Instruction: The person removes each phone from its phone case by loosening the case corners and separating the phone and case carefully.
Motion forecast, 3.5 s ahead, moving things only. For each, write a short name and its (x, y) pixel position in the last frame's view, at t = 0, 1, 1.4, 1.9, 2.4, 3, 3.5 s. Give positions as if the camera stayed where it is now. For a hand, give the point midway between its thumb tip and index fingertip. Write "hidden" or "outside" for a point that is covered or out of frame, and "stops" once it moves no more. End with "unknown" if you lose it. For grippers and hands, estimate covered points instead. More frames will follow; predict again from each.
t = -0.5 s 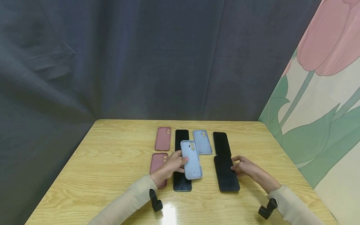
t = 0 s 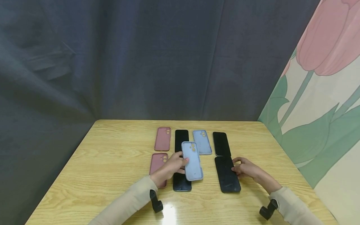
light blue phone case: (192, 161) (194, 163) (195, 163) (201, 168) (206, 173) stops
left hand: (192, 156) (193, 160) (195, 160) (201, 163) (207, 168) (205, 170) (201, 167)
right hand: (237, 166) (240, 168) (240, 166) (240, 161) (238, 160) (237, 160) (235, 159)

